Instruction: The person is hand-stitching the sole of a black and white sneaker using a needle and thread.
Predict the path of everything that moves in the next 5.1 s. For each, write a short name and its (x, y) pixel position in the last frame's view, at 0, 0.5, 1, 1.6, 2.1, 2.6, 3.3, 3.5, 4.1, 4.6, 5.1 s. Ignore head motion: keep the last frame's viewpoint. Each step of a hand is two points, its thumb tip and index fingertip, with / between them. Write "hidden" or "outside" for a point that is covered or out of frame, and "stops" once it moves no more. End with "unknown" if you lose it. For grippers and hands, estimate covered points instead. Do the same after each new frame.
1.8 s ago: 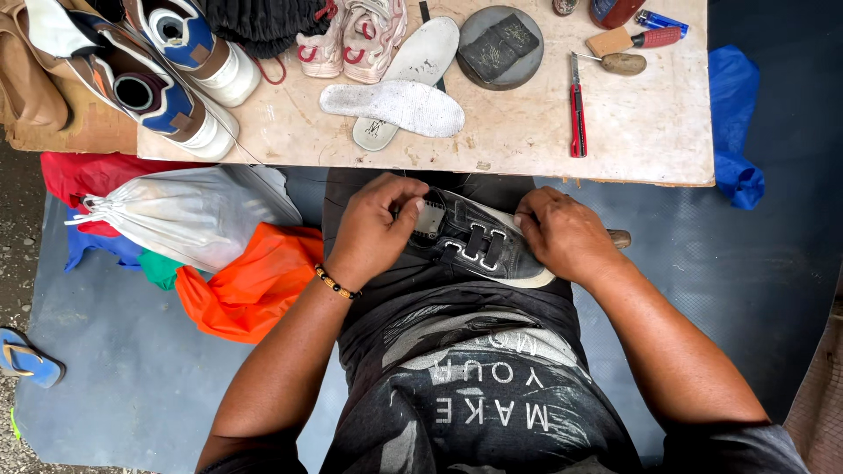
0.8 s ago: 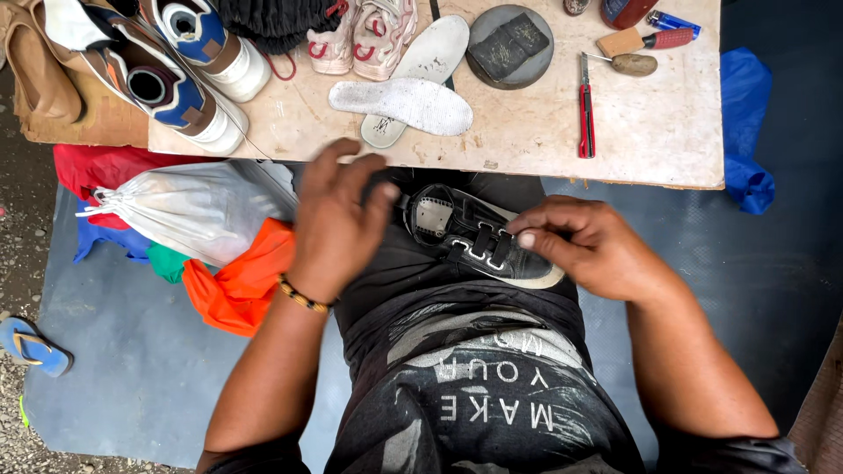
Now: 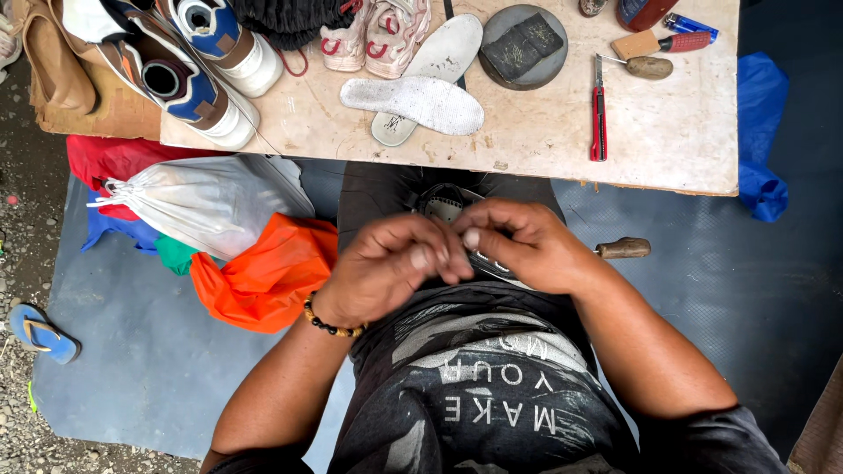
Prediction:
black and white sneaker: (482, 244) (465, 238) (489, 246) (477, 256) (464, 237) (481, 240) (512, 245) (499, 251) (498, 256) (500, 248) (506, 233)
wooden-handled stitching awl: (619, 249) (619, 249) (619, 249) (619, 249) (619, 249) (619, 249) (634, 243) (622, 266) (606, 271) (598, 261) hidden
thin black thread: (461, 244) hidden hidden (472, 226) hidden hidden hidden hidden hidden hidden hidden
left hand: (431, 247)/(442, 253) (457, 228)/(457, 217) (460, 236)/(463, 211) (445, 216)/(460, 199) (422, 247)/(434, 242) (473, 253)/(454, 264) (493, 244)/(480, 253) (454, 257)/(447, 263) (449, 262)/(450, 266) (475, 237)/(482, 238) (466, 219)/(469, 210)
right hand: (468, 230)/(453, 221) (484, 244)/(480, 244) (512, 244)/(500, 229) (493, 227)/(491, 230) (467, 233)/(460, 228) (486, 261)/(480, 262) (599, 259)/(590, 227) (603, 277)/(587, 267) (581, 277)/(574, 267) (575, 269)/(570, 263) (564, 241)/(559, 210)

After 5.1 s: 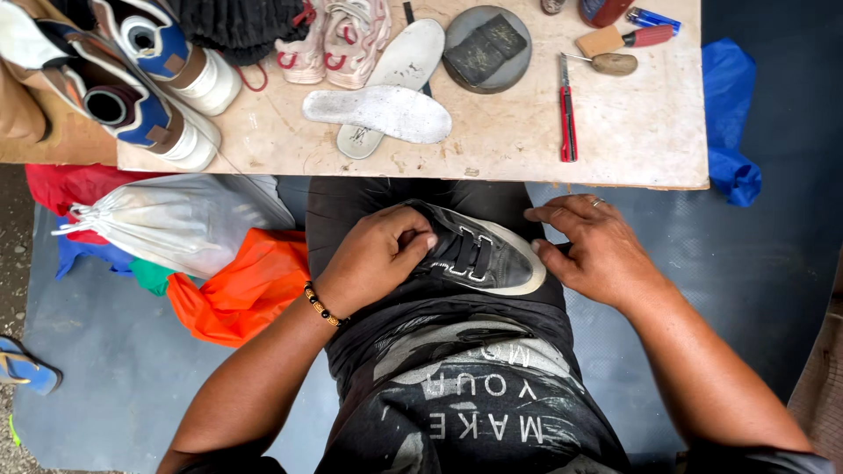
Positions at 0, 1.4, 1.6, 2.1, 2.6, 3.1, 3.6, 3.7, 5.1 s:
black and white sneaker: (472, 250) (440, 259) (446, 260) (446, 260) (446, 260) (429, 241) (434, 243) (432, 242) (483, 261)
thin black thread: hidden (429, 249) (452, 233) (441, 252) (428, 273) (405, 254) (384, 238) (381, 241) hidden
left hand: (432, 236)/(436, 225) (393, 223)/(426, 213) (372, 259)/(379, 234) (263, 264)/(249, 225) (376, 310)/(384, 302) (413, 239)/(416, 239) (367, 195)/(403, 189) (359, 191)/(404, 186) (448, 255)/(440, 263)
right hand: (534, 250)/(526, 218) (455, 260)/(456, 261) (524, 213)/(524, 221) (507, 236)/(506, 236) (473, 252)/(476, 255) (444, 256)/(430, 248) (424, 257)/(418, 226) (417, 260)/(411, 220) (445, 294)/(445, 295)

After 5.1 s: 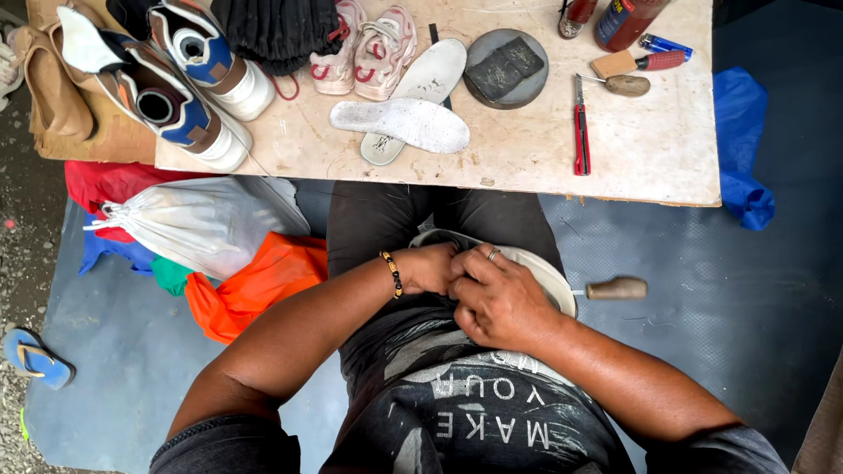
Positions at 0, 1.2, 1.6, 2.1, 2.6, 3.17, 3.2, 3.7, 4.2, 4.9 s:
black and white sneaker: (498, 270) (507, 291) (502, 282) (479, 249) (484, 251) (486, 250) (486, 248) (494, 246) (476, 251) (473, 251)
wooden-handled stitching awl: (613, 288) (608, 313) (610, 305) (670, 262) (596, 265) (573, 271) (573, 269) (606, 284) (599, 295) (590, 293)
thin black thread: hidden hidden hidden (597, 258) (543, 240) (530, 241) (529, 239) hidden hidden hidden
left hand: (463, 264)/(454, 273) (450, 281)/(450, 288) (450, 283)/(452, 289) (454, 283)/(457, 289) (482, 258)/(488, 266) (471, 249)/(482, 255) (469, 246)/(477, 250) (532, 282)/(542, 233) (530, 313)/(545, 251) (530, 315)/(546, 254)
right hand: (461, 298)/(460, 300) (596, 321)/(589, 301) (589, 320)/(603, 310) (644, 262)/(652, 277) (578, 271)/(572, 248) (543, 277)/(551, 246) (543, 276)/(551, 246) (592, 289)/(580, 266) (583, 303)/(570, 278) (585, 298)/(569, 281)

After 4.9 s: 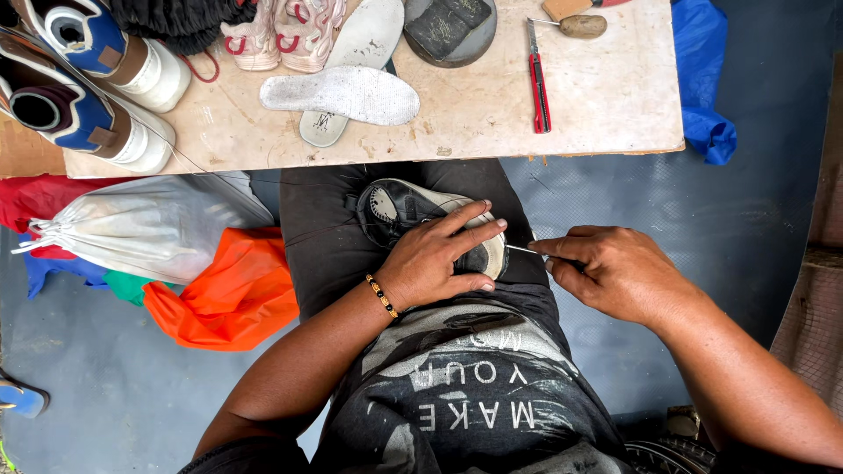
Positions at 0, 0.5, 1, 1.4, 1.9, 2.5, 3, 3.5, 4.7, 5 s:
black and white sneaker: (429, 226) (430, 227) (427, 226) (428, 216) (433, 242) (395, 231) (412, 224) (441, 235) stops
wooden-handled stitching awl: (553, 258) (548, 252) (527, 245) (545, 218) (554, 226) (554, 226) (554, 226) (552, 228) (541, 238) (537, 241)
left hand: (495, 287)/(506, 221) (497, 287)/(507, 223) (495, 284)/(504, 224) (510, 267)/(515, 211) (431, 218)/(444, 181) (329, 272)/(341, 256) (417, 227)/(401, 244) (447, 228)/(430, 245) (409, 257)/(408, 267) (405, 253)/(406, 261)
right hand: (549, 263)/(532, 246) (544, 255)/(523, 240) (526, 254)/(513, 242) (533, 227)/(522, 216) (459, 235)/(450, 227) (385, 230)/(372, 225) (413, 249)/(415, 246) (534, 238)/(527, 209) (530, 243)/(525, 234) (527, 246)/(526, 239)

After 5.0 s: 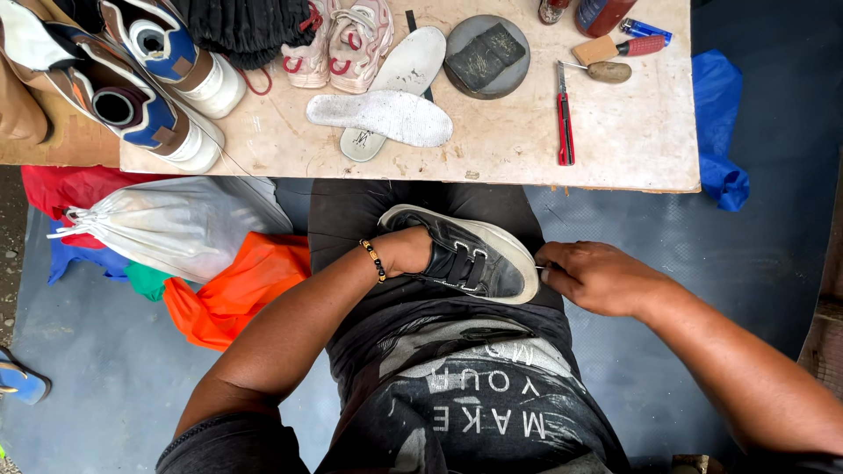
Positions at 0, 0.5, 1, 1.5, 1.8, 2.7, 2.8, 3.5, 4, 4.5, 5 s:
black and white sneaker: (464, 255) (456, 256) (462, 250) (463, 254) (460, 250) (449, 255) (449, 255) (445, 249) (446, 253) (458, 252) (444, 256)
wooden-handled stitching awl: (553, 269) (620, 246) (574, 249) (666, 252) (601, 268) (564, 303) (563, 303) (544, 295) (535, 287) (559, 270) (569, 280)
thin black thread: hidden (561, 245) (548, 229) (582, 249) (587, 258) hidden hidden hidden hidden hidden hidden
left hand: (422, 271)/(423, 279) (441, 249)/(446, 254) (437, 238)/(445, 240) (428, 232)/(429, 202) (522, 309)/(529, 246) (510, 318)/(516, 265) (510, 318)/(517, 266) (510, 316)/(520, 269) (511, 313)/(519, 265) (413, 238)/(407, 192) (455, 289)/(476, 269)
right hand: (543, 273)/(542, 267) (578, 252)/(628, 261) (561, 256)/(545, 235) (635, 245)/(628, 248) (597, 278)/(586, 258) (558, 313)/(541, 290) (558, 312)/(541, 291) (541, 299)/(527, 289) (530, 291)/(523, 283) (549, 272)/(535, 257) (464, 249)/(444, 233)

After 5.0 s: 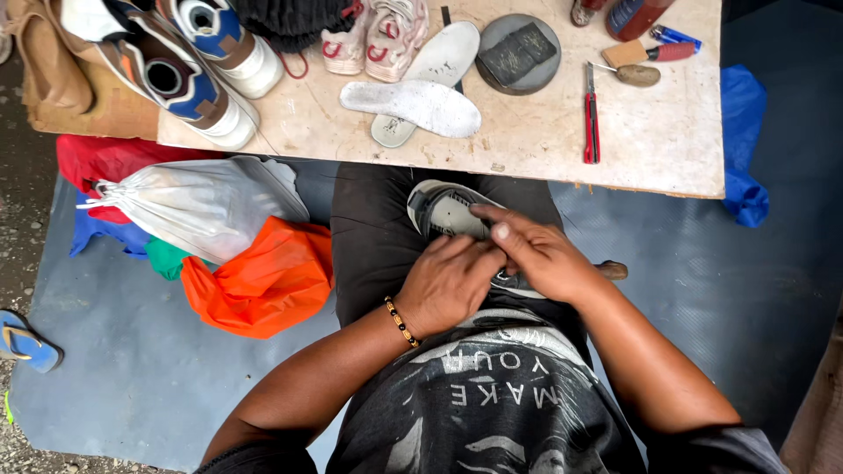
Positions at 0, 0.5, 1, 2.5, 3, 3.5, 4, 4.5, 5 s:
black and white sneaker: (477, 237) (467, 238) (470, 240) (471, 247) (472, 244) (480, 245) (490, 248) (499, 240) (488, 239)
thin black thread: hidden hidden (441, 262) (428, 251) (441, 272) (514, 263) (565, 257) (600, 223) (581, 217)
left hand: (488, 269)/(510, 250) (414, 242)/(409, 219) (407, 293)/(411, 280) (397, 262)/(387, 235) (424, 293)/(431, 285) (456, 243)/(464, 236) (448, 262)/(456, 256) (441, 236)/(450, 231) (390, 239)/(396, 241)
right hand: (501, 228)/(479, 214) (483, 246)/(488, 236) (479, 253)/(479, 244) (473, 249)/(457, 238) (475, 247)/(457, 237) (514, 249)/(499, 216) (571, 253)/(561, 262) (633, 208)/(630, 210) (598, 201)/(600, 202)

